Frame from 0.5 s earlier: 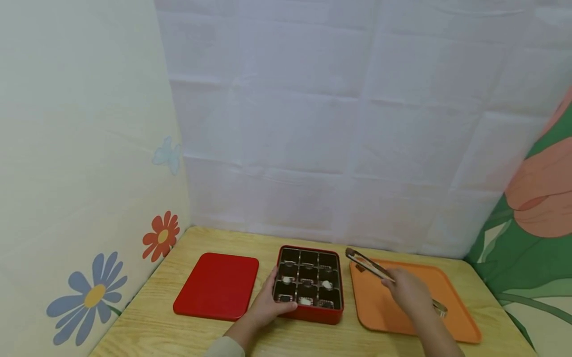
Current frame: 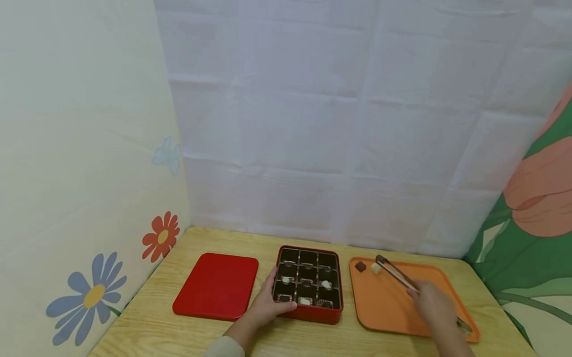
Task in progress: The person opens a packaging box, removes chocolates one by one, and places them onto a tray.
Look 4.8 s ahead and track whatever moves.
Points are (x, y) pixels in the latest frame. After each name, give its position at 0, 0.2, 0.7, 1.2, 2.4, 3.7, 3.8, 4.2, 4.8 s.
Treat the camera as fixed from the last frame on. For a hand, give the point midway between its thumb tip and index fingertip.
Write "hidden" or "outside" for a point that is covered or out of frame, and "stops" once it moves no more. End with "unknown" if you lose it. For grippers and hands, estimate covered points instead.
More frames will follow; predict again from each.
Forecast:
metal tongs: (420, 293) (426, 296) (427, 299) (426, 300) (392, 288) (328, 265) (325, 263) (316, 260) (312, 260)
round dark chocolate: (380, 259) (387, 262) (389, 268) stops
right hand: (400, 291) (406, 296) (408, 301) (406, 300) (371, 281) (313, 270) (312, 270) (306, 267) (302, 268)

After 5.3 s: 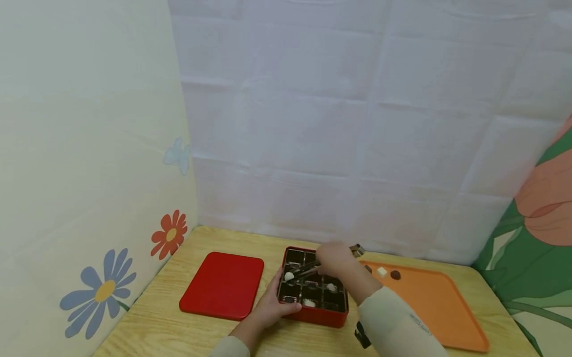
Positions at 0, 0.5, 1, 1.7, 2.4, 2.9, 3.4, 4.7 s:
metal tongs: (325, 264) (342, 266) (367, 271) (413, 289) (422, 299) (419, 300) (418, 296) (357, 273)
white chocolate: (289, 276) (299, 269) (319, 264) (359, 273) (371, 284) stops
right hand: (313, 271) (327, 271) (348, 275) (389, 291) (401, 301) (398, 302) (394, 295) (342, 277)

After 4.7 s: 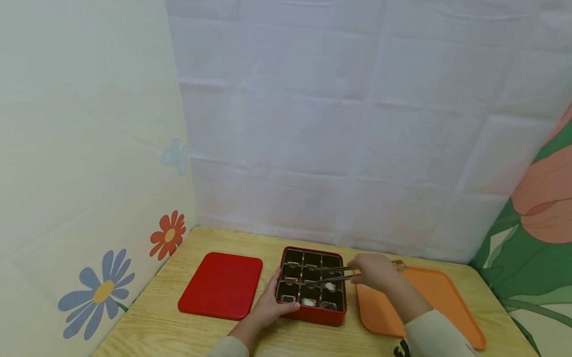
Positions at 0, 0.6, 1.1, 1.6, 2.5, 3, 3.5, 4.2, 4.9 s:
metal tongs: (355, 272) (343, 264) (336, 264) (340, 266) (356, 274) (373, 279) (406, 290) (441, 308) (435, 308)
round dark chocolate: (310, 285) (310, 285) (310, 284) (311, 279) (311, 272) (324, 268) (355, 271) (388, 284) (383, 286)
right hand: (340, 276) (331, 271) (326, 270) (328, 275) (339, 278) (353, 282) (384, 291) (415, 307) (412, 309)

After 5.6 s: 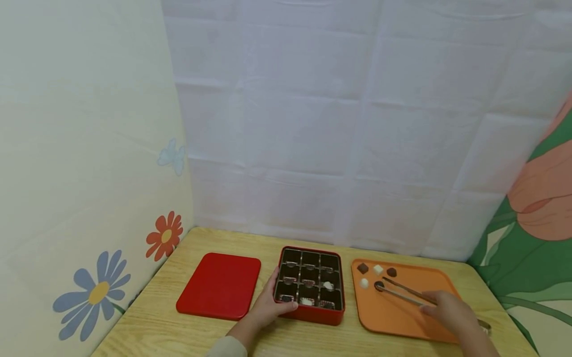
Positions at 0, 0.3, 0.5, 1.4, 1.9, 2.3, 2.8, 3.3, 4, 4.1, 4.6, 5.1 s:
metal tongs: (432, 304) (424, 295) (416, 289) (381, 278) (372, 278) (367, 276) (359, 271) (362, 274) (367, 279) (369, 279) (377, 281) (398, 288)
white chocolate: (328, 286) (328, 286) (328, 286) (328, 286) (328, 286) (328, 286) (328, 286) (327, 284) (327, 281) (327, 280) (330, 274) (347, 268)
right hand: (408, 305) (400, 295) (392, 288) (361, 283) (353, 284) (352, 284) (346, 276) unknown

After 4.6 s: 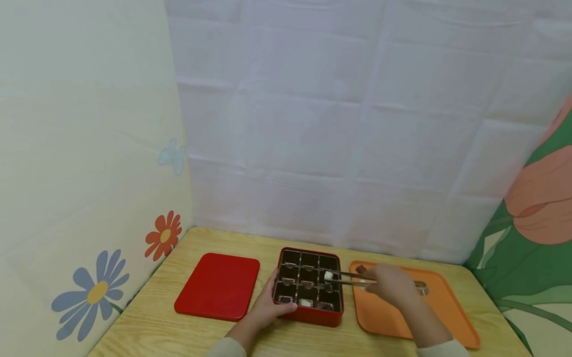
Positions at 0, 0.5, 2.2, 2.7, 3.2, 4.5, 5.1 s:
metal tongs: (375, 283) (396, 290) (442, 316) (441, 317) hidden (344, 289) (333, 290)
white chocolate: (329, 276) (346, 270) (392, 288) stops
right hand: (354, 288) (373, 291) (419, 317) (418, 318) unknown

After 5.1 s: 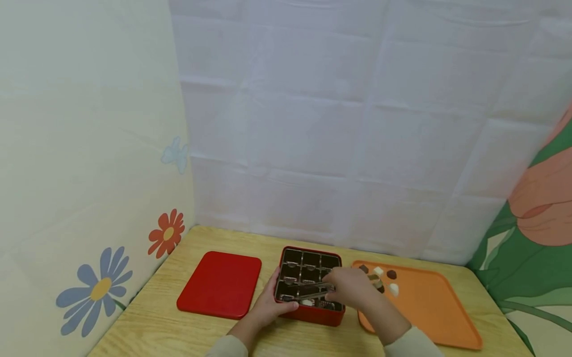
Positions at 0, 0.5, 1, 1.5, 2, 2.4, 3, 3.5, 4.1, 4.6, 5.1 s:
metal tongs: (334, 290) (320, 282) (313, 281) (318, 282) (329, 282) (339, 285) (374, 291) (407, 301) (426, 318) (425, 319) (421, 319)
square dark chocolate: (286, 298) (286, 298) (287, 298) (286, 295) (288, 289) (291, 280) (323, 278) (353, 280) (370, 297) (370, 303) (367, 304)
right hand: (314, 293) (308, 291) (294, 288) (303, 291) (312, 291) (321, 289) (354, 294) (382, 305) (400, 319) (400, 323) (397, 323)

